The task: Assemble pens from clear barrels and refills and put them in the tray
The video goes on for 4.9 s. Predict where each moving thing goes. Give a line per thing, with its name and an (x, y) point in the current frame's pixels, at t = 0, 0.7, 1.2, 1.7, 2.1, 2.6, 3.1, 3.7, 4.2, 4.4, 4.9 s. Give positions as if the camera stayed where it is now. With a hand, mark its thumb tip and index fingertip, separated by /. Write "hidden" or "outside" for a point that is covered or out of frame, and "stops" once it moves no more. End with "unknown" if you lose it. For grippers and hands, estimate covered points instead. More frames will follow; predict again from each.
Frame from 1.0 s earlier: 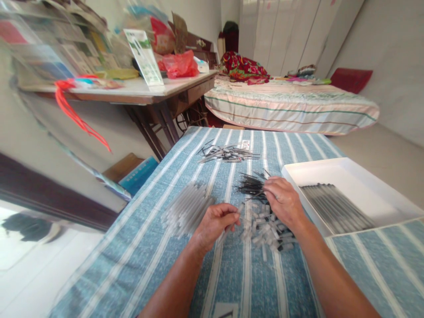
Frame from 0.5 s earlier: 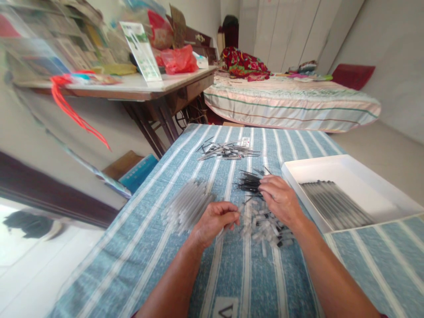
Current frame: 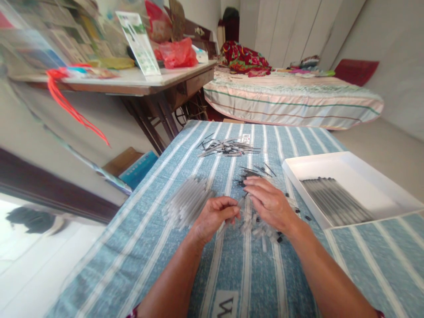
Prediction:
clear pen barrel: (233, 211) (231, 207) (231, 208) (232, 208) (235, 208) (239, 209) (241, 210) (241, 214) (243, 216) stops
left hand: (241, 209)/(240, 209) (237, 204)/(238, 202) (239, 205)/(239, 204) (239, 205)/(239, 204) (243, 205)/(240, 204) (247, 208)/(244, 209) (249, 211)/(246, 210) (248, 212)/(246, 212) (251, 216)/(247, 215) stops
right hand: (254, 195)/(242, 192) (263, 190)/(257, 189) (263, 219)/(258, 224) (257, 199)/(256, 199) (255, 198)/(254, 195) (256, 196)/(254, 193) (254, 198)/(253, 194) (253, 199)/(252, 198) (256, 203)/(256, 204) (255, 207)/(256, 206) (256, 207)/(255, 206)

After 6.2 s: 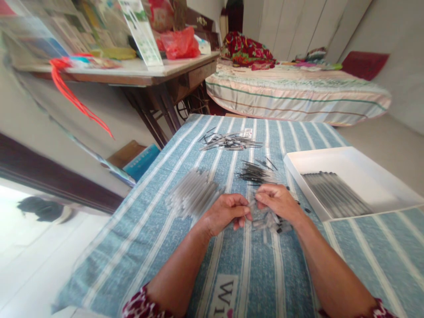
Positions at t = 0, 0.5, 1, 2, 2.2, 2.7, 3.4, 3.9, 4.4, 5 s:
clear pen barrel: (245, 209) (246, 211) (242, 218) (243, 222) (247, 220) (246, 224) (247, 219) (246, 217) (246, 217) (231, 199)
left hand: (252, 210)/(249, 211) (252, 211)/(249, 211) (253, 209)/(252, 212) (258, 213)/(255, 216) (256, 209)/(260, 216) (259, 217)/(254, 218) (258, 217)/(253, 215) (255, 209)/(256, 216) (256, 219)/(252, 215) (237, 192)/(233, 194)

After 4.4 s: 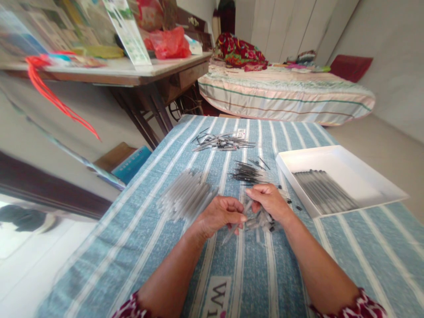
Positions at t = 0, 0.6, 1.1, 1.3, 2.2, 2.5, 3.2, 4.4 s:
clear pen barrel: (238, 218) (222, 200) (221, 197) (222, 197) (217, 190) (219, 191) (218, 192) (246, 168)
small black pen end plug: hidden (224, 174) (220, 172) (216, 172) (198, 173) (200, 174) (197, 178) (227, 157)
clear pen cap: hidden hidden hidden (239, 218) (240, 209) (238, 206) (234, 201) (257, 183)
left hand: (248, 220)/(244, 215) (229, 193)/(225, 195) (226, 190)/(221, 194) (226, 190)/(221, 193) (217, 183)/(215, 186) (219, 184)/(216, 187) (222, 187)/(221, 191) (230, 187)/(230, 192)
right hand: (246, 191)/(255, 206) (242, 201)/(248, 208) (241, 230)/(242, 222) (244, 223)/(245, 223) (239, 213)/(240, 205) (238, 211)/(240, 204) (233, 203)/(236, 201) (257, 184)/(256, 185)

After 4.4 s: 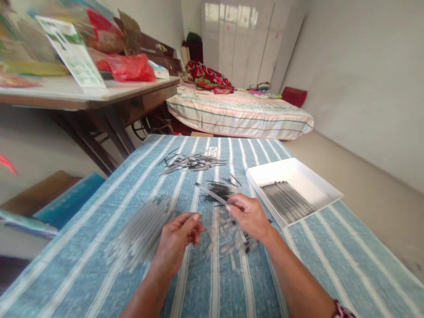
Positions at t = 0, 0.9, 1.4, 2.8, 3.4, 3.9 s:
clear pen barrel: (215, 196) (305, 195) (301, 198) stops
thin black-tipped pen refill: hidden hidden hidden hidden (219, 203) (220, 214)
left hand: (201, 217)/(202, 221) (211, 226)/(211, 231) (212, 228)/(212, 232) (184, 233)/(185, 233) (183, 237)/(188, 237) (197, 231)/(202, 232)
right hand: (230, 208)/(230, 209) (309, 196)/(307, 197) unknown

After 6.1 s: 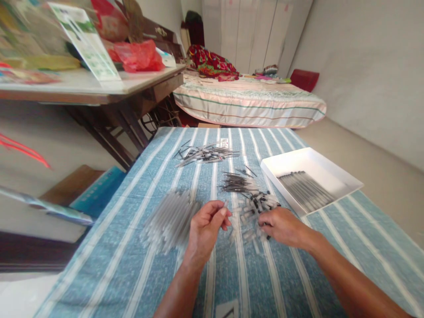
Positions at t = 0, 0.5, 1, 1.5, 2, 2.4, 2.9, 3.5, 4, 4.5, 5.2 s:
clear pen barrel: (224, 215) (235, 220) (238, 225) (237, 225) (239, 224) (238, 225) (237, 225) (237, 224) (238, 223) (238, 225) (241, 227)
small black pen end plug: hidden hidden (261, 221) (252, 218) (246, 217) (244, 217) (247, 214) (247, 214) (245, 214) (245, 216) hidden
left hand: (227, 211)/(226, 209) (238, 220)/(239, 218) (244, 227)/(245, 226) (241, 226)/(243, 227) (241, 227)/(243, 229) (240, 227)/(242, 228) (241, 226)/(242, 226) (242, 225)/(243, 224) (243, 224)/(242, 224) (244, 226)/(243, 226) (246, 232)/(244, 231)
right hand: (265, 228)/(265, 233) (272, 238)/(272, 243) (265, 221)/(266, 226) (256, 219)/(254, 227) (251, 221)/(250, 221) (251, 221)/(249, 221) (250, 215)/(246, 215) (249, 214)/(245, 213) (248, 216)/(243, 214) (247, 219)/(243, 216) (247, 223)/(251, 229)

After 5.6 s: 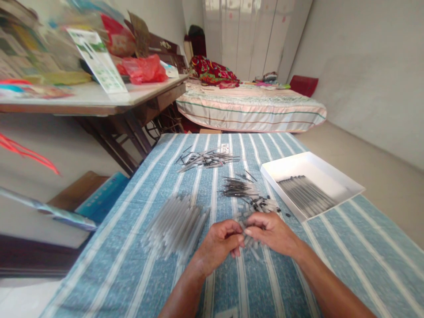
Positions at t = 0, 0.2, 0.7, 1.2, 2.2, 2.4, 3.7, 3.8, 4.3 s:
clear pen barrel: (240, 233) (241, 234) (241, 234) (241, 235) (237, 231) (235, 230) (216, 220) (215, 220) (209, 216)
small black pen end plug: hidden hidden hidden hidden hidden hidden (202, 200) (199, 201) (188, 206)
clear pen cap: hidden hidden hidden hidden hidden hidden hidden (231, 228) (245, 227)
left hand: (245, 240)/(244, 237) (245, 241)/(244, 237) (245, 241)/(244, 237) (246, 241)/(245, 239) (240, 238)/(236, 242) (237, 235)/(232, 239) (220, 212)/(216, 212) (218, 211)/(215, 210) (211, 210)/(207, 212)
right hand: (245, 230)/(253, 238) (247, 225)/(257, 238) (247, 225)/(259, 242) (246, 231)/(252, 238) (242, 219)/(252, 228) (239, 216)/(250, 226) (234, 233)/(235, 232) (234, 230)/(234, 227) (246, 231)/(251, 228)

